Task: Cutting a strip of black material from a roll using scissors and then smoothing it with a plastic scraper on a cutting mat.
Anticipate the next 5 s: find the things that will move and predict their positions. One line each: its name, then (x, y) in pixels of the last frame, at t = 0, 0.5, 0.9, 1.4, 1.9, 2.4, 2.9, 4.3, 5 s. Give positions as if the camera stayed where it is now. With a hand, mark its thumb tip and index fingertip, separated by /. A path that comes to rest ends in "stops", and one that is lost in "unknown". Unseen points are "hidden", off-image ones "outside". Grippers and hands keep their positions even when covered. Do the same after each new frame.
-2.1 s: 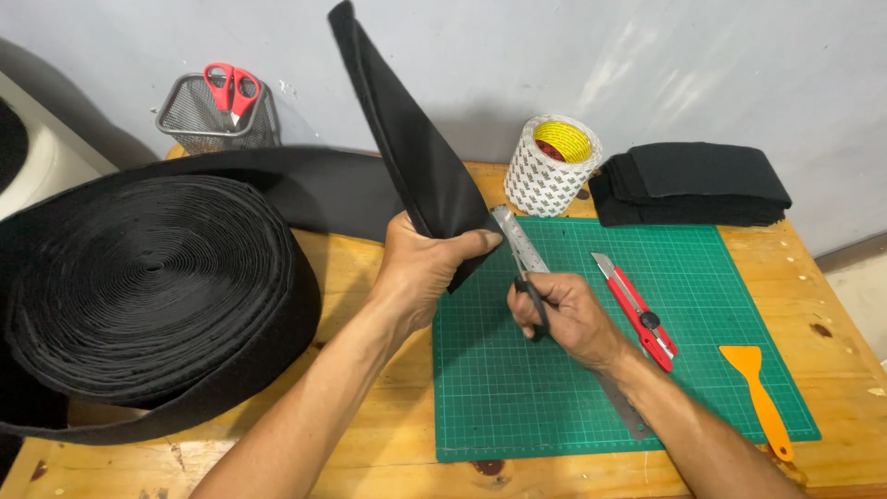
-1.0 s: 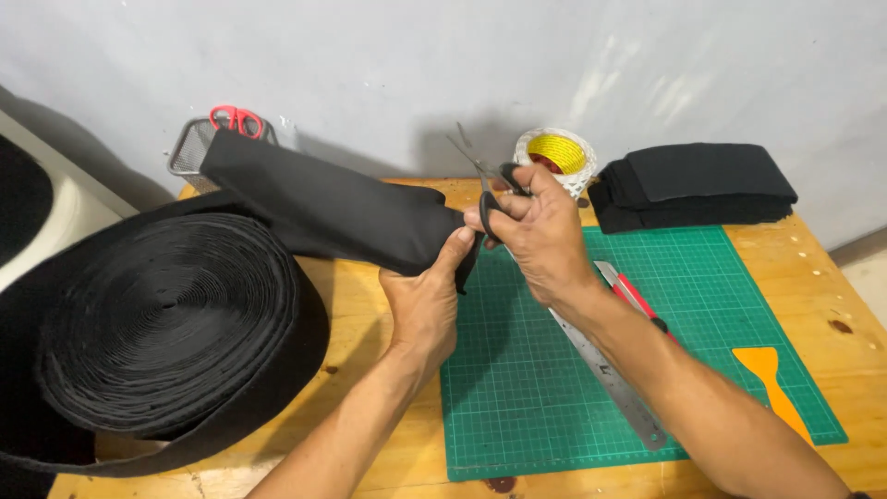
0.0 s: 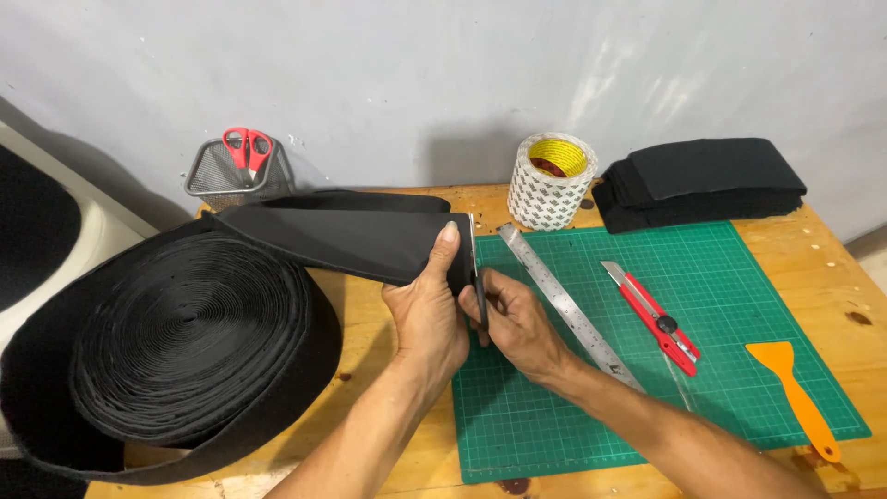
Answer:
cut black fabric strip: (349, 241) (348, 241) (348, 242) (383, 247) (456, 337) (422, 357) (419, 355) (451, 382) (459, 358)
black-handled scissors: (478, 280) (478, 281) (481, 281) (521, 246) (568, 236) (531, 260) (519, 294) (671, 260) (672, 269)
left hand: (461, 227)/(439, 233) (464, 226)/(440, 234) (463, 231)/(441, 240) (500, 250)/(472, 241) (479, 257)/(488, 228) (473, 276)/(475, 266) (465, 266)/(469, 261) (480, 273)/(468, 284) (478, 273)/(476, 281)
right hand: (462, 285)/(467, 313) (459, 286)/(467, 317) (462, 282)/(468, 317) (496, 278)/(521, 252) (540, 264)/(558, 237) (520, 267)/(516, 293) (505, 312)/(528, 325) (671, 284)/(701, 271) (699, 254)/(683, 264)

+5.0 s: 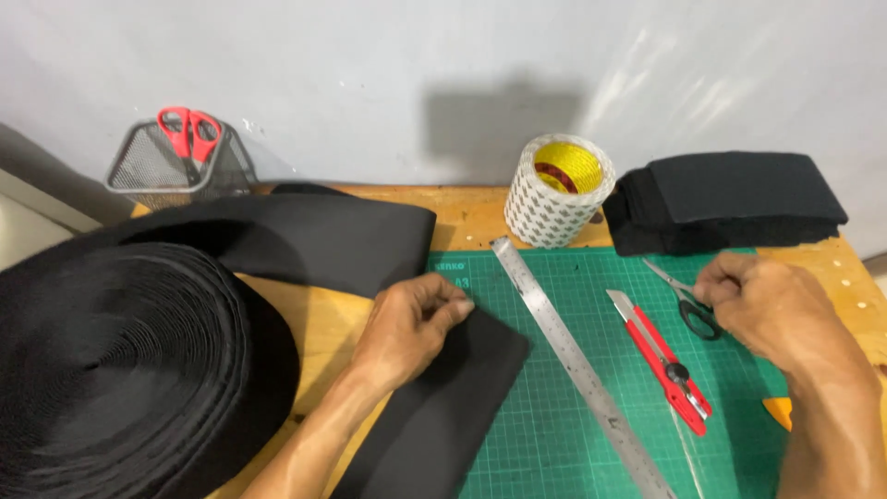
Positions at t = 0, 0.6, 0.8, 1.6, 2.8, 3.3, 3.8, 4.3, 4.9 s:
cut black fabric strip: (438, 409) (457, 408) (487, 401) (507, 405) (520, 392) (527, 368) (524, 403) (513, 402) (501, 401)
orange plastic scraper: (778, 412) (778, 412) (778, 412) (810, 441) outside (657, 402) outside (605, 419) (567, 380)
left hand: (466, 305)/(464, 314) (453, 291)/(451, 269) (435, 288)/(451, 275) (450, 301)/(426, 293) (460, 313)/(452, 273) (449, 274)/(462, 282) (467, 295)/(465, 266) (456, 325)/(463, 255) (456, 293)/(449, 241)
right hand: (727, 293)/(704, 301) (723, 313)/(717, 323) (786, 366)/(776, 371) (797, 461)/(810, 436) outside (633, 434)/(632, 407) outside (573, 437)/(573, 404) (541, 410)/(549, 377)

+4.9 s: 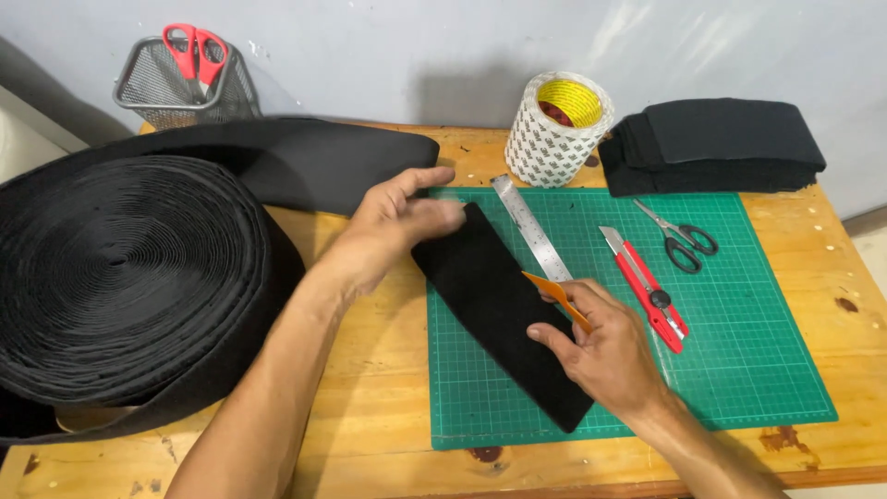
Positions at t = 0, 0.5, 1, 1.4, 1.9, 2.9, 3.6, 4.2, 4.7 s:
cut black fabric strip: (499, 313) (507, 308) (488, 309) (481, 322) (493, 313) (484, 310) (489, 301) (496, 303) (472, 271)
orange plastic scraper: (560, 299) (551, 280) (470, 263) (491, 285) (597, 299) (504, 288) (534, 305) (548, 360) (462, 305)
left hand: (460, 211)/(453, 167) (458, 283)/(454, 233) (428, 281)/(432, 229) (428, 269)/(435, 244) (448, 294)/(440, 241) (446, 290)/(433, 253) (458, 281)/(433, 251) stops
right hand: (534, 327)/(543, 297) (581, 296)/(549, 279) (483, 262)/(488, 268) (513, 298)/(515, 297) (618, 332)/(610, 282) (520, 301)/(513, 306) (557, 326)/(536, 308) (573, 382)/(557, 368) (489, 318)/(477, 314)

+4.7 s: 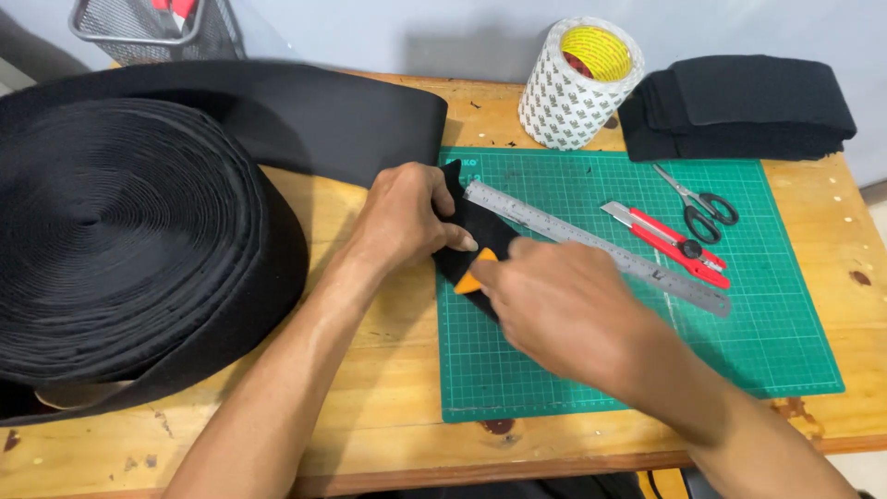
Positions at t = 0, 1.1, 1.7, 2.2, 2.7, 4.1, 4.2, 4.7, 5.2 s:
cut black fabric strip: (488, 238) (502, 264) (496, 265) (500, 289) (494, 299) (489, 301) (484, 302) (506, 296) (452, 274)
orange plastic scraper: (477, 274) (586, 216) (615, 190) (605, 293) (557, 284) (485, 267) (485, 269) (625, 365) (467, 289)
left hand: (472, 249)/(444, 220) (479, 228)/(470, 128) (515, 261)/(504, 173) (465, 239)/(463, 218) (467, 223)/(502, 209) (484, 227)/(488, 203) stops
right hand: (507, 289)/(493, 284) (563, 244)/(594, 243) (555, 218)/(597, 228) (581, 333)/(624, 334) (571, 301)/(554, 277) (512, 274)/(503, 278) (512, 275)/(502, 281) (695, 384)/(631, 375) (498, 295)/(495, 307)

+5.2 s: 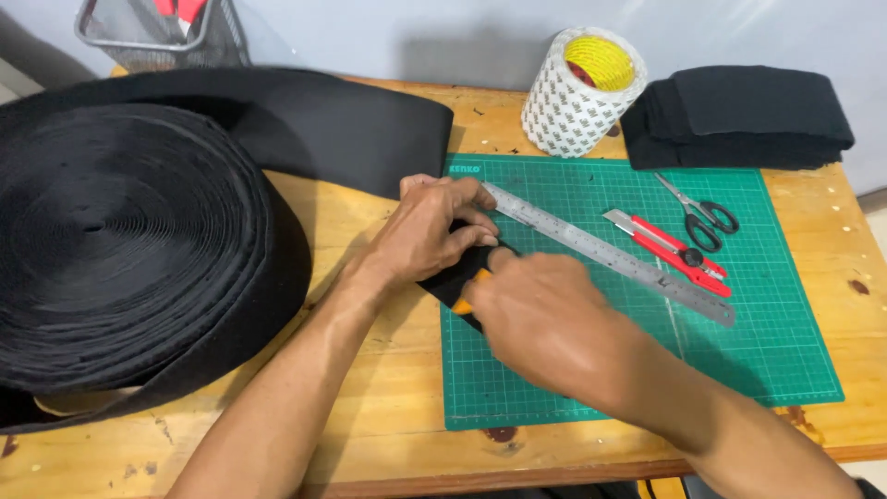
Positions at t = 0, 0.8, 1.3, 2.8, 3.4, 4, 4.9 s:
cut black fabric strip: (455, 280) (506, 260) (513, 301) (505, 296) (495, 310) (513, 301) (521, 308)
orange plastic scraper: (470, 295) (455, 292) (603, 377) (566, 301) (482, 257) (619, 335) (672, 376)
left hand: (490, 238)/(495, 213) (492, 229)/(489, 214) (497, 232)/(493, 212) (471, 223)/(501, 186) (471, 222)/(504, 186) (515, 251)/(512, 235) (523, 289)/(510, 240)
right hand: (500, 302)/(498, 314) (487, 313)/(461, 307) (665, 422)/(617, 395) (587, 317)/(574, 313) (500, 261)/(499, 277) (631, 352)/(631, 360) (672, 393)/(660, 387)

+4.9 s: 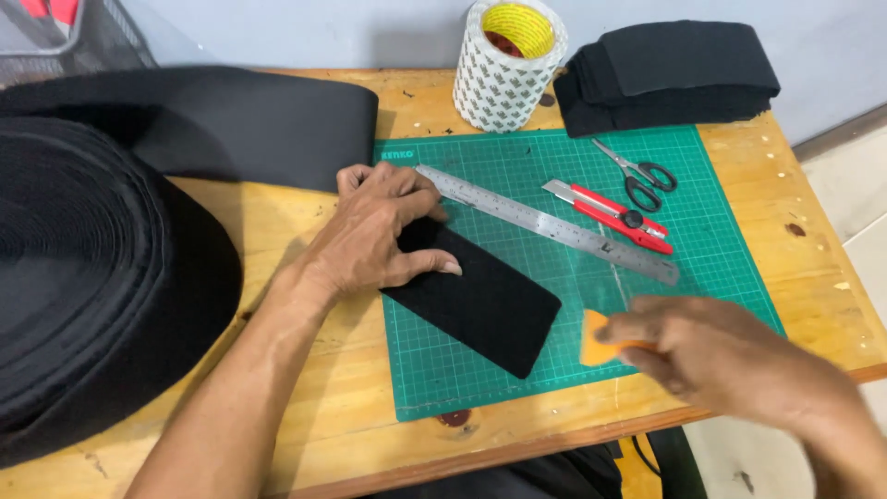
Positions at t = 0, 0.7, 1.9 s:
cut black fabric strip: (460, 291) (481, 282) (501, 181)
orange plastic scraper: (613, 341) hidden (778, 327)
left hand: (458, 271)/(443, 222) (480, 248)/(470, 239) (379, 141)/(372, 121)
right hand: (621, 357)/(610, 352) (621, 258)/(618, 212) (609, 156)/(614, 145)

